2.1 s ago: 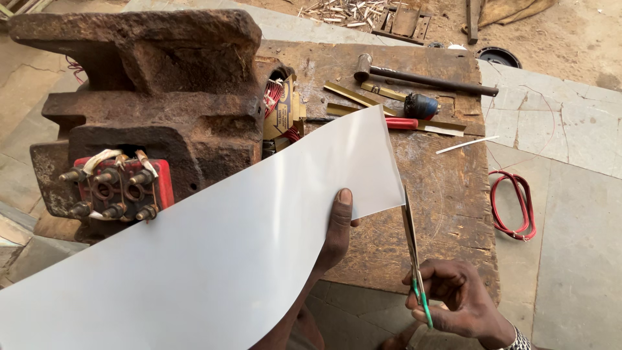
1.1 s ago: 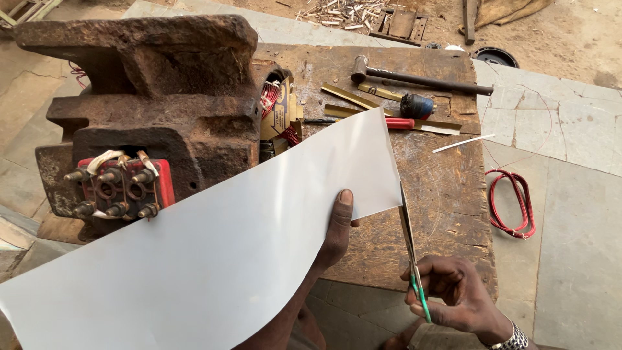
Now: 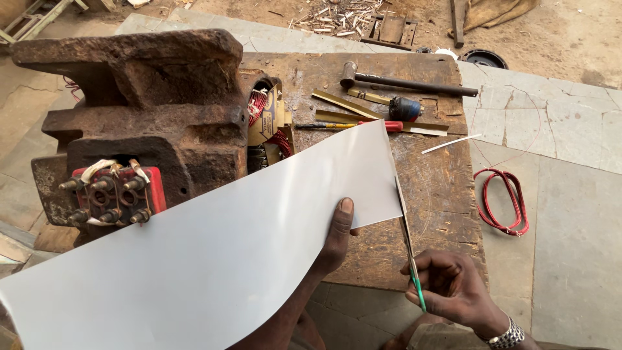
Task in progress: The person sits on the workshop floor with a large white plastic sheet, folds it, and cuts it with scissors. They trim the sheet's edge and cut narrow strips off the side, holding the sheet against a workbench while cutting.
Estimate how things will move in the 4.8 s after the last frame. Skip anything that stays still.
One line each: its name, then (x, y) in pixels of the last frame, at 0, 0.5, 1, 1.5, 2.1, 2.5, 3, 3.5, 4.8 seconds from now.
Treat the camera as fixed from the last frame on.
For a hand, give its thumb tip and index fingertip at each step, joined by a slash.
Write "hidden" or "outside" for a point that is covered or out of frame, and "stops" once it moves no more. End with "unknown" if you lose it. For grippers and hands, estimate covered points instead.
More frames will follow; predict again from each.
large white plastic sheet: (206, 255) (211, 256) (224, 254) (234, 254) (357, 275) (272, 270) (276, 284) (414, 176) (299, 177)
green-handled scissors: (410, 251) (417, 246) (421, 240) (425, 227) (545, 176) (453, 185) (439, 211) (540, 186) (432, 164)
left hand: (348, 201)/(348, 206) (356, 208)/(356, 205) (365, 221)/(363, 232) (375, 225)/(374, 226) (467, 280)/(463, 276) (376, 236)/(385, 248) (389, 260)/(388, 266) (470, 216)/(477, 229) (356, 189)/(361, 194)
right hand: (411, 295)/(408, 272) (416, 290)/(414, 266) (418, 282)/(413, 261) (419, 268)/(423, 252) (516, 219)/(507, 200) (436, 219)/(421, 207) (426, 247)/(430, 234) (516, 226)/(511, 210) (408, 201)/(409, 188)

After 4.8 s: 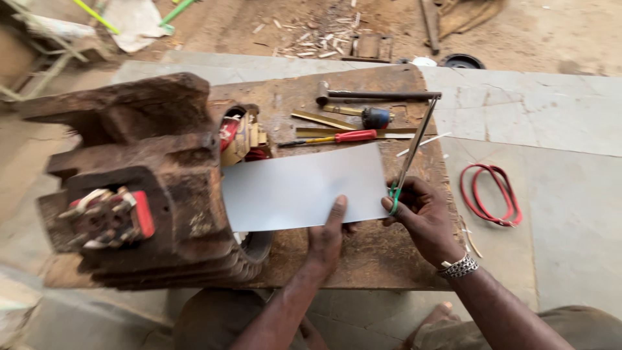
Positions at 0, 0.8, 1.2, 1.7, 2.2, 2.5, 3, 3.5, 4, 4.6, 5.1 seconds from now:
large white plastic sheet: (287, 192) (305, 189) (304, 175) (303, 178) (304, 176) (305, 176) (306, 176) (308, 177) (311, 182) (313, 199) (312, 206)
green-handled scissors: (408, 165) (409, 261) (405, 243) (408, 245) (407, 245) (406, 245) (406, 244) (405, 242) (405, 231) (402, 225) (403, 218)
left hand: (341, 197)/(348, 202) (348, 201)/(348, 200) (348, 182)/(351, 181) (347, 184)/(349, 181) (349, 184)/(353, 186) (349, 184)/(354, 188) (349, 183)/(355, 186) (349, 183)/(353, 188) (354, 191)/(357, 190) (358, 209)/(363, 212) (362, 217)/(367, 218)
right hand: (390, 202)/(391, 190) (415, 307)/(410, 280) (404, 290)/(400, 267) (407, 292)/(403, 270) (406, 291)/(402, 270) (406, 290)/(403, 269) (406, 290)/(404, 269) (405, 287)/(402, 267) (404, 275)/(403, 256) (402, 270)/(403, 251) (404, 261)/(403, 242)

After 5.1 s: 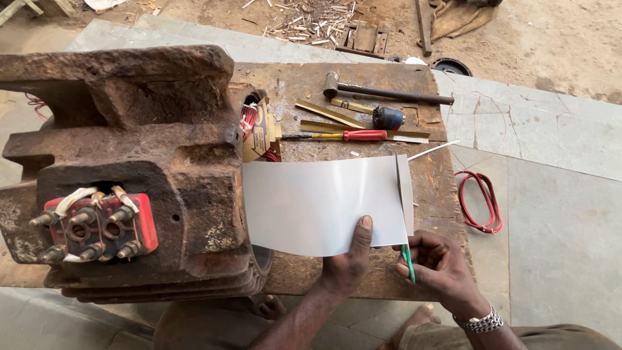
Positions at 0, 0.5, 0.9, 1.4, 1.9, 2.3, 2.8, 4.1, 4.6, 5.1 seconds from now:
large white plastic sheet: (313, 206) (308, 187) (306, 180) (307, 178) (308, 178) (307, 178) (308, 178) (309, 178) (313, 184) (316, 190)
green-handled scissors: (403, 224) (417, 246) (389, 254) (396, 251) (395, 251) (394, 251) (395, 253) (395, 253) (396, 242) (398, 234)
left hand: (367, 222)/(370, 222) (350, 197)/(350, 192) (354, 186)/(346, 173) (354, 184)/(349, 177) (356, 185)/(348, 176) (354, 186)/(348, 177) (351, 185)/(356, 185) (351, 187)/(354, 183) (360, 192)/(367, 195) (364, 200)/(373, 207)
right hand: (402, 267)/(401, 247) (412, 293)/(408, 274) (393, 304)/(390, 284) (399, 303)/(398, 279) (398, 302)/(397, 278) (398, 302)/(396, 279) (397, 303)/(395, 280) (398, 302)/(394, 279) (396, 292)/(393, 269) (399, 281)/(398, 262)

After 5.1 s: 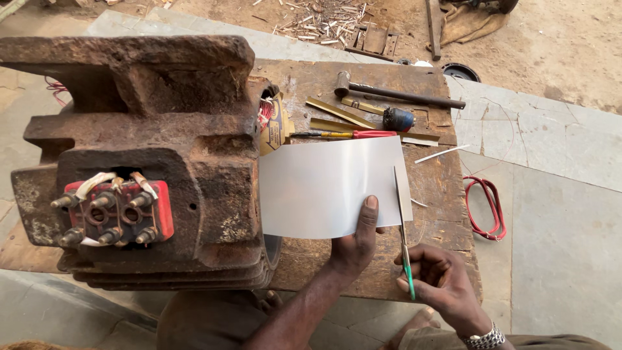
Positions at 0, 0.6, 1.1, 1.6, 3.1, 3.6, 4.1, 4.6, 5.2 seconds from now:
large white plastic sheet: (324, 189) (325, 201) (327, 206) (321, 202) (316, 168) (320, 173) (321, 178) (323, 184) (324, 194)
green-handled scissors: (403, 236) (403, 233) (406, 227) (421, 199) (400, 246) (400, 240) (402, 231) (404, 224) (403, 218)
left hand: (372, 200)/(380, 208) (374, 214)/(383, 225) (377, 224)/(385, 234) (377, 231)/(381, 225) (354, 180)/(348, 167) (358, 184)/(354, 174) (362, 188)/(360, 178) (366, 196)/(373, 205) (364, 207)/(369, 213)
right hand: (403, 282)/(401, 264) (398, 276)/(399, 260) (400, 269)/(400, 256) (401, 231)/(399, 221) (398, 294)/(398, 272) (398, 284)/(397, 265) (399, 274)/(401, 258) (399, 266)/(400, 252) (400, 256)/(401, 245)

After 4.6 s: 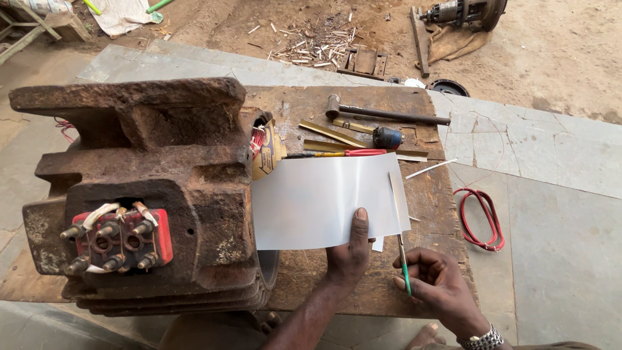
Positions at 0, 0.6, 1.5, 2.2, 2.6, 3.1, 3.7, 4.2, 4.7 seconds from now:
large white plastic sheet: (319, 202) (320, 212) (315, 187) (316, 187) (316, 187) (318, 188) (321, 191) (322, 197) (322, 207)
green-handled scissors: (400, 238) (399, 233) (395, 258) (395, 259) (395, 259) (396, 259) (396, 250) (396, 241) (397, 236)
left hand: (361, 213)/(368, 221) (359, 224)/(365, 229) (351, 192)/(348, 182) (353, 191)/(355, 188) (354, 192)/(356, 189) (356, 194)/(354, 187) (359, 197)/(360, 194) (366, 205)/(372, 210) (372, 217)/(377, 225)
right hand: (398, 281)/(398, 266) (398, 271)/(398, 260) (395, 307)/(396, 291) (396, 307)/(396, 289) (395, 308)/(395, 290) (395, 307)/(395, 289) (396, 296)/(394, 280) (397, 286)/(396, 272) (396, 280)/(395, 266)

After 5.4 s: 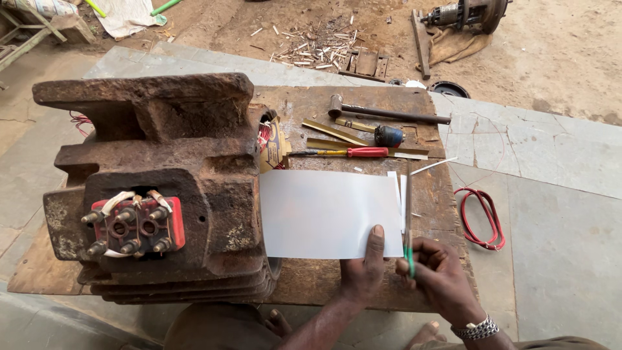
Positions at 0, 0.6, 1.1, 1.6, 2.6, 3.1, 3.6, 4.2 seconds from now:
large white plastic sheet: (328, 214) (314, 189) (316, 186) (322, 186) (324, 188) (328, 192) (330, 196) (330, 203)
green-handled scissors: (408, 228) (411, 240) (394, 262) (400, 261) (402, 258) (404, 252) (408, 242) (412, 235)
left hand: (377, 230)/(385, 235) (344, 194)/(339, 184) (355, 191)/(353, 183) (357, 191)/(355, 182) (362, 194)/(362, 188) (366, 196)/(371, 202) (373, 205)/(375, 202) (384, 217)/(388, 221)
right hand: (404, 263)/(398, 251) (404, 279)/(398, 264) (397, 310)/(394, 290) (401, 309)/(399, 287) (401, 305)/(400, 286) (401, 298)/(399, 281) (405, 287)/(404, 271) (408, 278)/(407, 265)

